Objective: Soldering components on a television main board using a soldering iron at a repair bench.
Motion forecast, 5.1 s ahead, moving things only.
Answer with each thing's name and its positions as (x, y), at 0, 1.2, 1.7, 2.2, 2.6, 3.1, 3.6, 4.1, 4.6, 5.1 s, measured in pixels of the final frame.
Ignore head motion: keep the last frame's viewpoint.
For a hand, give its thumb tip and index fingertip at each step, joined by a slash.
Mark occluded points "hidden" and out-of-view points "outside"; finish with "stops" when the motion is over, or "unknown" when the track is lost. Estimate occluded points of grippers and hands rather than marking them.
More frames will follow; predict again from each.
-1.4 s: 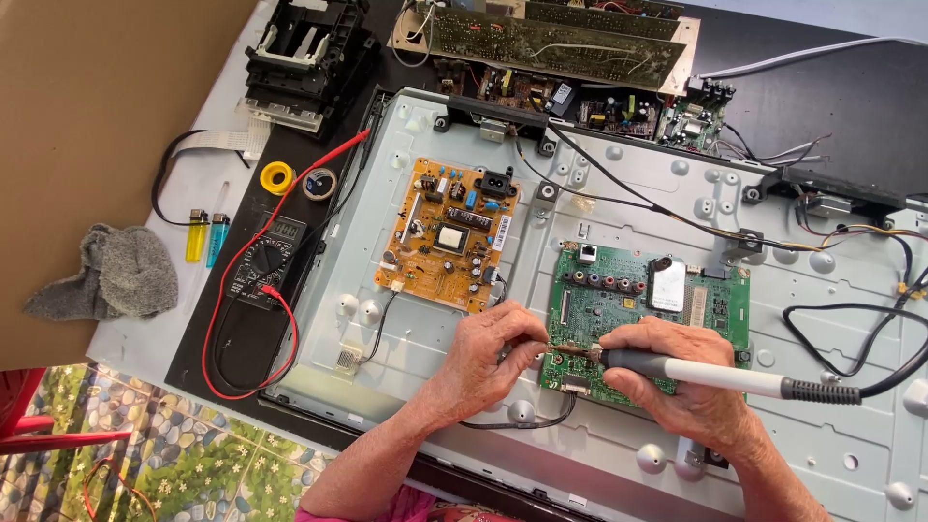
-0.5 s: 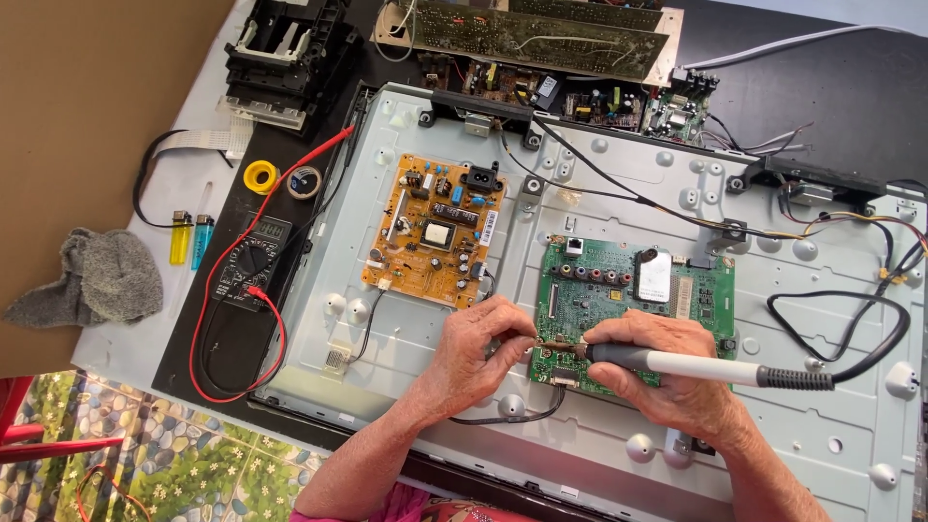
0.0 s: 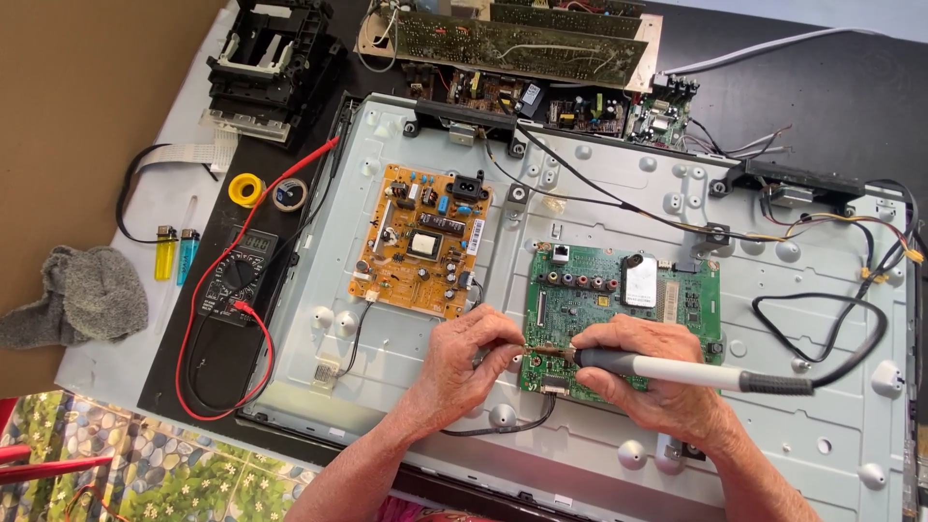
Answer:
right hand: (580, 373)/(581, 345) (579, 370)/(580, 340) (580, 370)/(580, 340) (578, 369)/(579, 339) (579, 368)/(580, 340) (578, 370)/(579, 342) (569, 359)/(567, 339) stops

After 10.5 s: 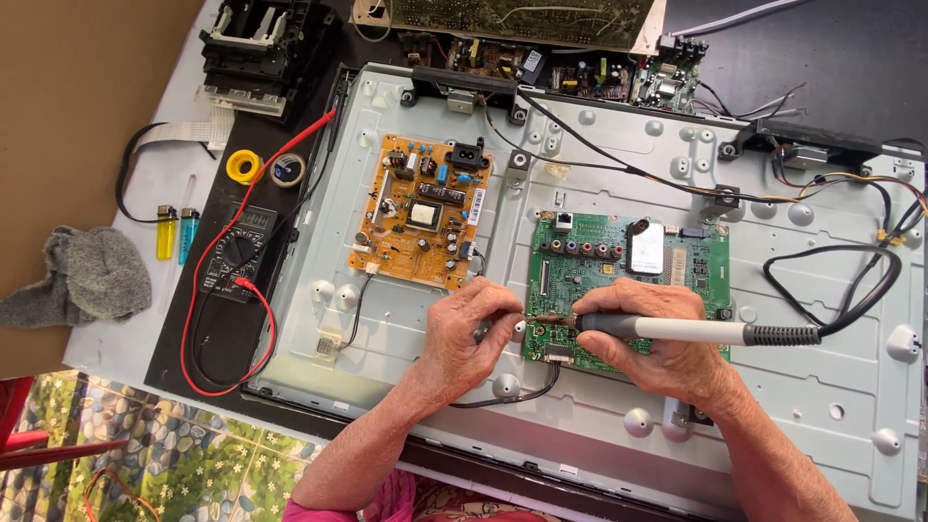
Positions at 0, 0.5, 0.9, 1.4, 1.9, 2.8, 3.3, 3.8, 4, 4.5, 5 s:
white and grey soldering iron: (668, 329) (670, 328) (670, 330) (670, 330) (668, 330) (673, 329) (670, 325) (695, 321) (691, 324) (704, 325) (696, 325)
left hand: (520, 307)/(522, 313) (522, 309)/(523, 313) (523, 310)/(524, 313) (523, 311)/(525, 315) (522, 309)/(527, 314) (521, 308)/(523, 314) (519, 308)/(521, 314) (518, 308)/(518, 313) (518, 309)/(519, 311) (514, 310)/(514, 309) (500, 307)/(500, 307)
right hand: (579, 327)/(576, 312) (580, 327)/(576, 311) (579, 329)/(577, 312) (579, 329)/(577, 312) (578, 327)/(575, 312) (581, 325)/(580, 310) (579, 322)/(579, 306) (594, 320)/(590, 302) (589, 322)/(588, 304) (602, 325)/(604, 300) (599, 324)/(598, 304)

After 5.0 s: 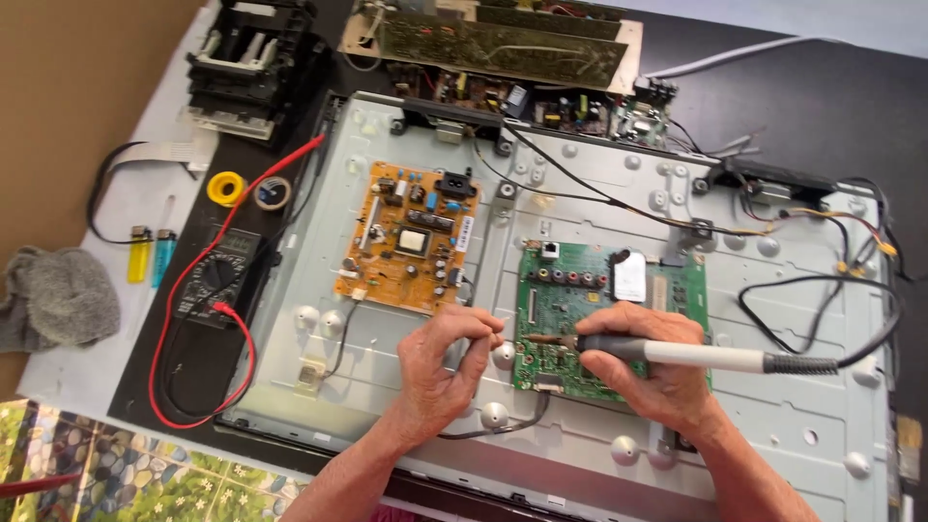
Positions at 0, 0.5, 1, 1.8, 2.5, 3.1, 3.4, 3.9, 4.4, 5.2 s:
white and grey soldering iron: (679, 354) (691, 348) (690, 345) (670, 335) (710, 323) (717, 332) (719, 332) (711, 336) (717, 342) (722, 350)
left hand: (488, 335)/(489, 335) (483, 333)/(483, 333) (476, 329)/(475, 331) (465, 330)/(468, 330) (476, 335)/(474, 333) stops
right hand: (586, 353)/(584, 332) (595, 348)/(594, 329) (596, 347)/(595, 329) (580, 345)/(577, 317) (608, 332)/(616, 312) (613, 336)/(621, 311) (616, 336)/(623, 310) (653, 348)/(612, 320) (629, 338)/(618, 314) (632, 331)/(629, 305)

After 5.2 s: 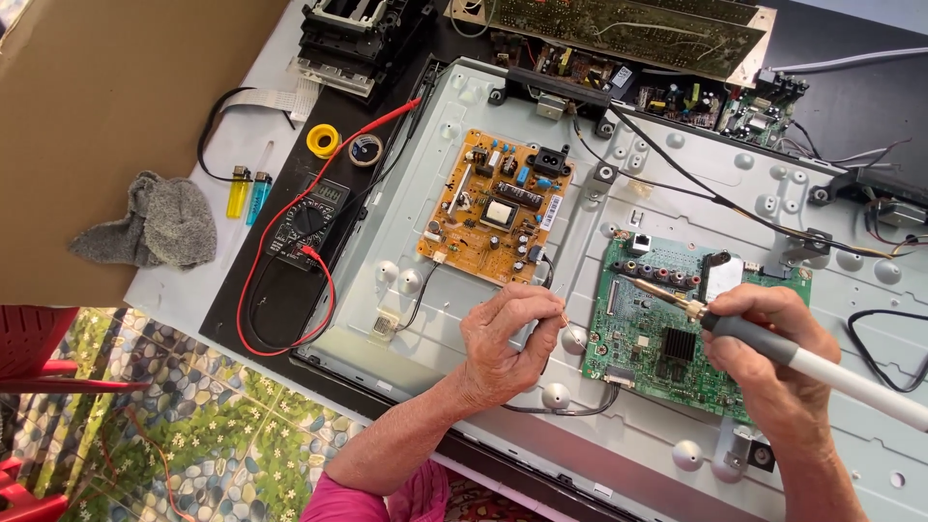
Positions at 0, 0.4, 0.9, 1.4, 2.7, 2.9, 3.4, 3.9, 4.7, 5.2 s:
white and grey soldering iron: (826, 373) (824, 360) (814, 363) (788, 342) (791, 354) (792, 358) (766, 355) (814, 352) (886, 347) outside
small coil of solder wire: (526, 332) (524, 334) (524, 329) (517, 340) (544, 336) (557, 342) (558, 337) (558, 332) hidden hidden
left hand: (559, 312)/(558, 309) (558, 315)/(557, 312) (556, 305)/(556, 303) (551, 316)/(554, 313) (588, 318)/(590, 320) (600, 324)/(605, 328) (604, 326)/(612, 330) (602, 319)/(610, 320) (607, 296)/(610, 294) (631, 310)/(636, 305)
right hand: (720, 339)/(721, 311) (715, 336)/(714, 308) (710, 335)/(706, 307) (693, 326)/(689, 302) (680, 342)/(677, 323) (682, 343)/(678, 321) (669, 342)/(662, 325) (697, 343)/(692, 321) (774, 306)/(776, 280) outside/(903, 383)

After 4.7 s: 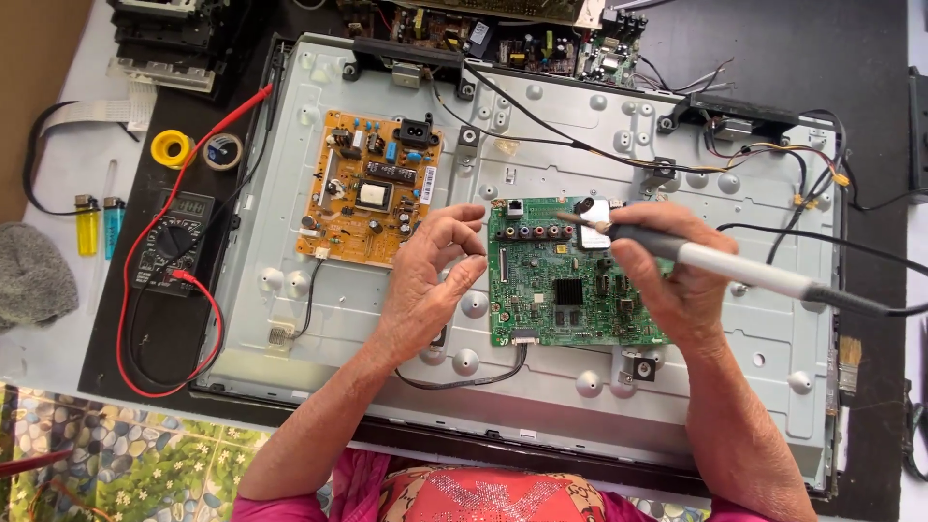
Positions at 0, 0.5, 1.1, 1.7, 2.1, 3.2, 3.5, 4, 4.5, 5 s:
white and grey soldering iron: (705, 258) (801, 237) (768, 254) (768, 259) (755, 252) (703, 256) (707, 258) (723, 253) (736, 246) (742, 240)
green television main board: (577, 271) (582, 270) (584, 273) (581, 276) (569, 263) (556, 250) stops
left hand: (478, 262)/(479, 259) (503, 270)/(506, 265) (517, 268)/(516, 264) (510, 247)/(502, 244) (496, 228)/(490, 223) (485, 211)/(476, 207) (487, 213)/(480, 208) (492, 211)/(484, 206) (494, 217)/(488, 211) (495, 232)/(488, 224)
right hand: (618, 240)/(618, 216) (752, 257)/(732, 283) (707, 299)/(686, 325) (711, 300)/(684, 322) (701, 291)/(672, 305) (666, 290)/(645, 299) (670, 296)/(648, 303) (679, 286)/(654, 291) (686, 283)/(660, 298) (692, 281)/(661, 287)

